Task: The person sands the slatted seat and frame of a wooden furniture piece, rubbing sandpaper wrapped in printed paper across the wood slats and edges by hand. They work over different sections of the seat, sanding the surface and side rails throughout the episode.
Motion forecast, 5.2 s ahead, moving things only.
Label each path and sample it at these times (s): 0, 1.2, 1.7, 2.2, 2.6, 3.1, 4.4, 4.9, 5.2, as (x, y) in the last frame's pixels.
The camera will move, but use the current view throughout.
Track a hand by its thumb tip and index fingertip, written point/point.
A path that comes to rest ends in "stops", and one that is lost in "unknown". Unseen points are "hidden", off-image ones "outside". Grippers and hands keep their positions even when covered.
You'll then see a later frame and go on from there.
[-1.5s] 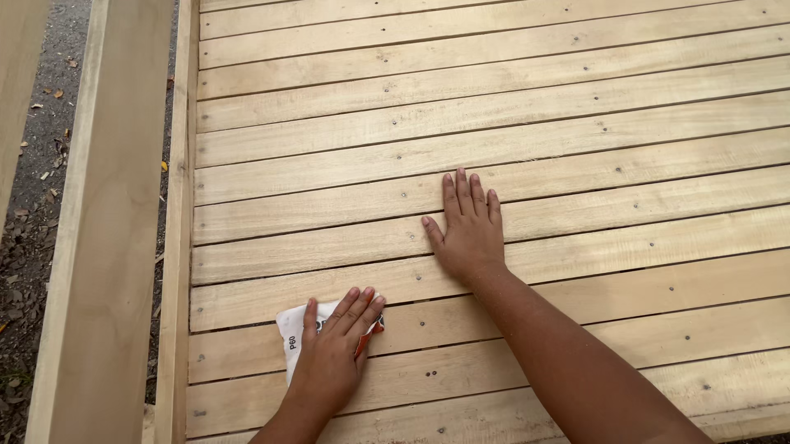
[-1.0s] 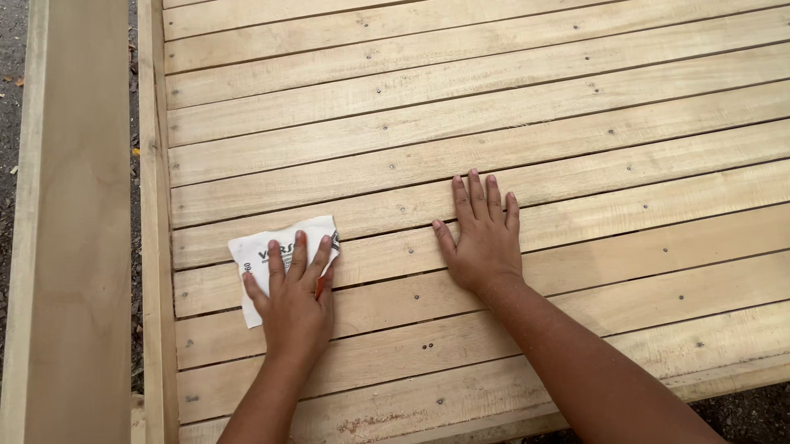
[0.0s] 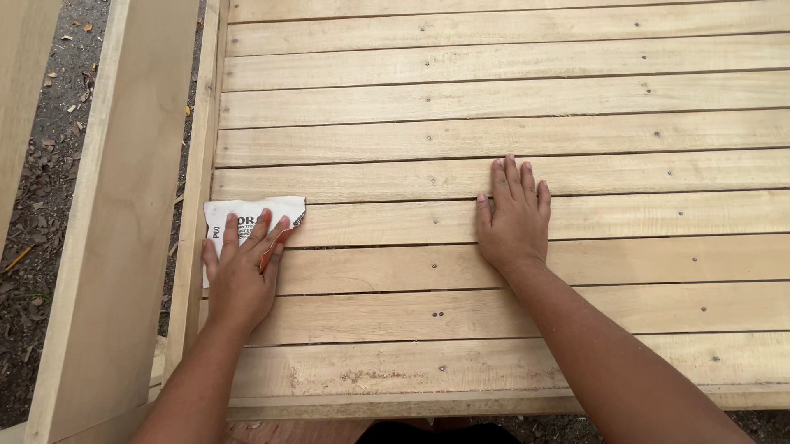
white-backed orange sandpaper sheet: (251, 234) (255, 240) (315, 295) (277, 331) (478, 321) (344, 317) (372, 171) (422, 237) (437, 256)
left hand: (286, 242)/(292, 214) (258, 249)/(254, 253) (341, 333)/(361, 307) (306, 364)/(329, 360) (501, 362)/(515, 335) (398, 322)/(417, 293) (272, 305)/(261, 305) (288, 312)/(257, 310) (263, 345)/(192, 384)
right hand: (482, 196)/(499, 160) (410, 361)/(409, 361) (436, 343)/(419, 261) (545, 249)/(581, 211) (528, 248)/(557, 209) (497, 224)/(516, 182) (395, 189)/(387, 184) (427, 274)/(389, 265) (435, 289)/(398, 283)

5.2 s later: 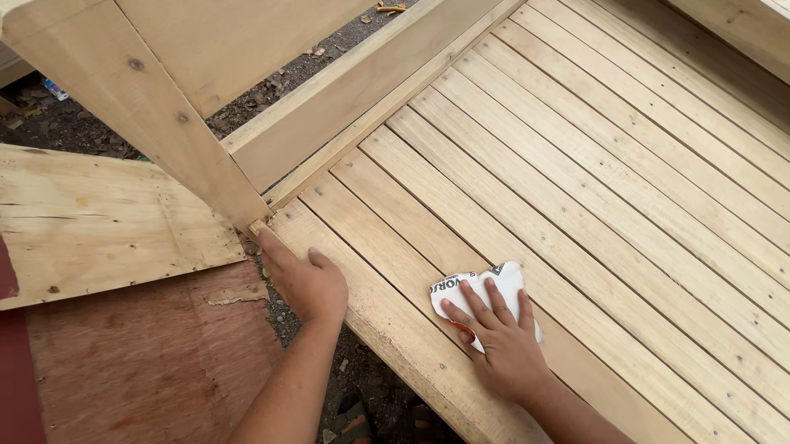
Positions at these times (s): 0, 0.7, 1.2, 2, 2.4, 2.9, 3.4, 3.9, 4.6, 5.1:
white-backed orange sandpaper sheet: (485, 305) (475, 300) (426, 226) (401, 273) (346, 217) (441, 303) (380, 248) (336, 212) (346, 230) (424, 301)
left hand: (311, 249)/(252, 228) (302, 247)/(252, 214) (302, 246)/(253, 212) (282, 241)/(258, 229) (231, 306)/(241, 299) (302, 253)/(291, 242) (301, 250)/(286, 241) (295, 248)/(275, 238) stops
right hand: (461, 326)/(439, 297) (464, 337)/(433, 319) (416, 257)/(388, 234) (398, 318)/(364, 295) (334, 259)/(308, 235) (436, 347)/(399, 322) (370, 292)/(340, 267) (328, 253)/(295, 226) (336, 269)/(305, 241) (410, 340)/(374, 314)

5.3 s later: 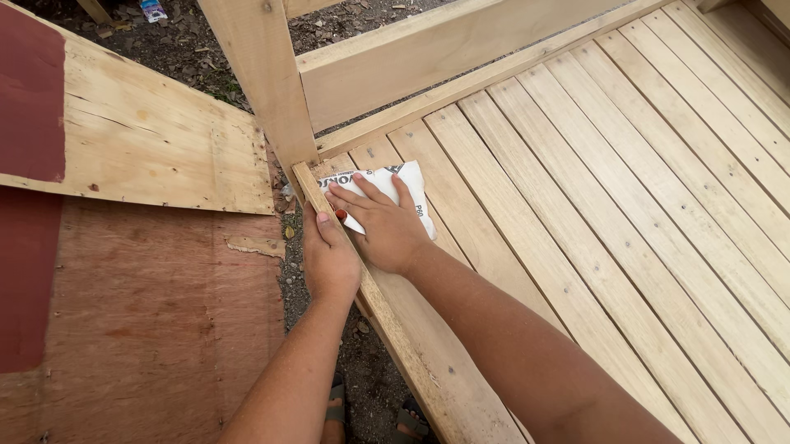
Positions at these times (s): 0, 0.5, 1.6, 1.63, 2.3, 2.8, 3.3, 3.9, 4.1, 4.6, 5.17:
white-backed orange sandpaper sheet: (379, 200) (456, 322) (371, 190) (377, 199) (366, 184) (444, 301) (436, 292) (367, 184) (398, 233) (417, 265) (401, 199)
left hand: (321, 211)/(308, 195) (322, 211)/(309, 194) (320, 212)/(313, 194) (320, 212)/(312, 195) (318, 214)/(308, 194) (321, 211)/(309, 196) (320, 212)/(308, 198) (318, 204)/(304, 186) (337, 216)/(299, 179) (447, 329)/(451, 256) (380, 233)/(417, 231)
right hand: (347, 230)/(328, 195) (430, 358)/(400, 318) (341, 221)/(322, 187) (351, 237)/(331, 202) (337, 219)/(317, 183) (421, 350)/(388, 303) (420, 337)/(385, 293) (336, 221)/(314, 184) (365, 269)/(350, 243) (493, 328)/(527, 294) (565, 353)/(614, 352)

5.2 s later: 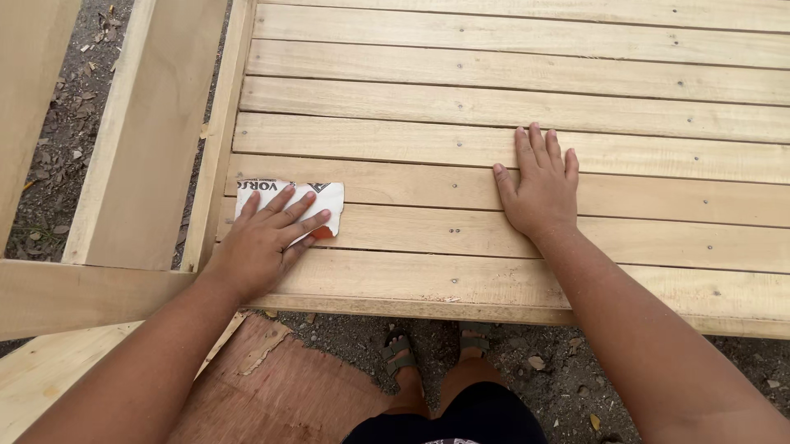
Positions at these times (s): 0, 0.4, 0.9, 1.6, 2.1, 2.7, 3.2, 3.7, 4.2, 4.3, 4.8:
white-backed orange sandpaper sheet: (289, 210) (447, 222) (405, 227) (446, 224) (349, 210) (371, 221) (279, 220) (316, 231) (439, 268) (346, 265) (463, 268)
left hand: (306, 248)/(327, 215) (444, 267)/(480, 252) (429, 265)/(455, 250) (460, 268)/(491, 251) (378, 240)/(400, 224) (394, 256)/(416, 240) (326, 244)/(346, 227) (340, 262)/(361, 251) (459, 308)/(472, 298) (360, 299)/(377, 298) (485, 308)/(492, 300)
right hand: (499, 167)/(523, 129) (497, 169)/(515, 128) (496, 168)/(510, 130) (488, 161)/(510, 124) (488, 159)/(511, 121) (483, 159)/(506, 120) stops

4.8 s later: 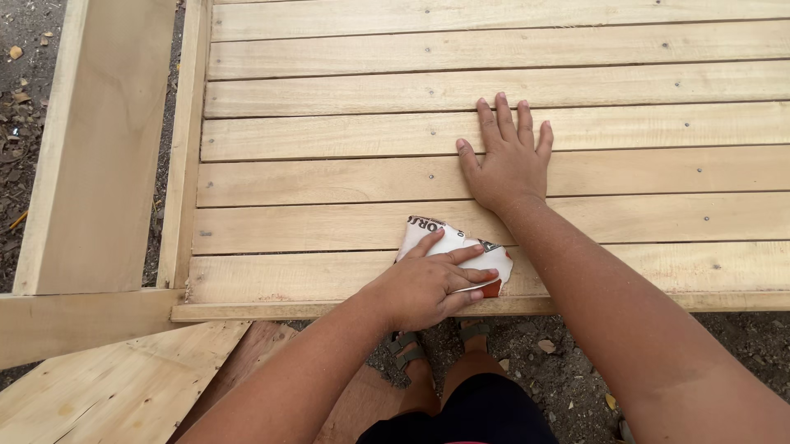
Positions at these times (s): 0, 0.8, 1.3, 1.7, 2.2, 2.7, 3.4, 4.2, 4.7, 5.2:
white-backed orange sandpaper sheet: (453, 258) (348, 259) (450, 255) (282, 267) (294, 261) (459, 254) (457, 253) (340, 246) (462, 211) (386, 206)
left hand: (477, 297)/(486, 287) (372, 291)/(387, 287) (482, 290)/(493, 285) (318, 295)/(337, 283) (323, 294)/(340, 284) (486, 292)/(496, 290) (477, 294)/(493, 284) (357, 279)/(375, 278) (487, 255)/(506, 244) (410, 243)/(426, 236)
right hand: (464, 144)/(484, 102) (466, 144)/(486, 100) (468, 143)/(488, 101) (469, 140)/(489, 97) (469, 140)/(489, 98) (468, 144)/(484, 99) (463, 149)/(479, 101) (484, 140)/(510, 96) (499, 128)/(537, 89) (499, 127)/(553, 92)

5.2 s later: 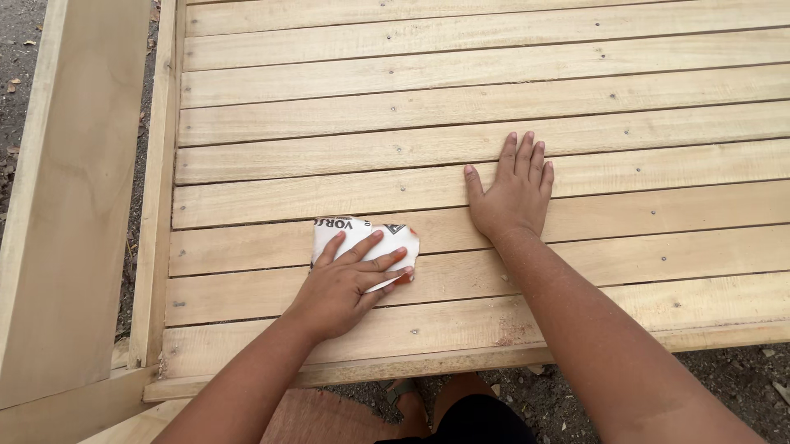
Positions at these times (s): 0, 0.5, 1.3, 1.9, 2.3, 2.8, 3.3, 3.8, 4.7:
white-backed orange sandpaper sheet: (364, 253) (330, 293) (365, 234) (364, 250) (358, 256) (399, 203) (429, 228) (258, 243) (408, 308)
left hand: (389, 288)/(405, 279) (360, 333)/(385, 314) (398, 269)/(423, 235) (389, 284)/(418, 253) (382, 288)/(414, 254) (427, 232)/(441, 202) (448, 255)/(460, 223) (306, 246)/(309, 216) (437, 338)/(436, 322)
right hand: (468, 169)/(516, 134) (469, 170)/(515, 135) (466, 174)/(512, 139) (463, 175)/(510, 140) (465, 172)/(509, 138) (471, 170)/(517, 135) (474, 167)/(519, 132) (477, 166)/(520, 131) (469, 145)/(516, 107)

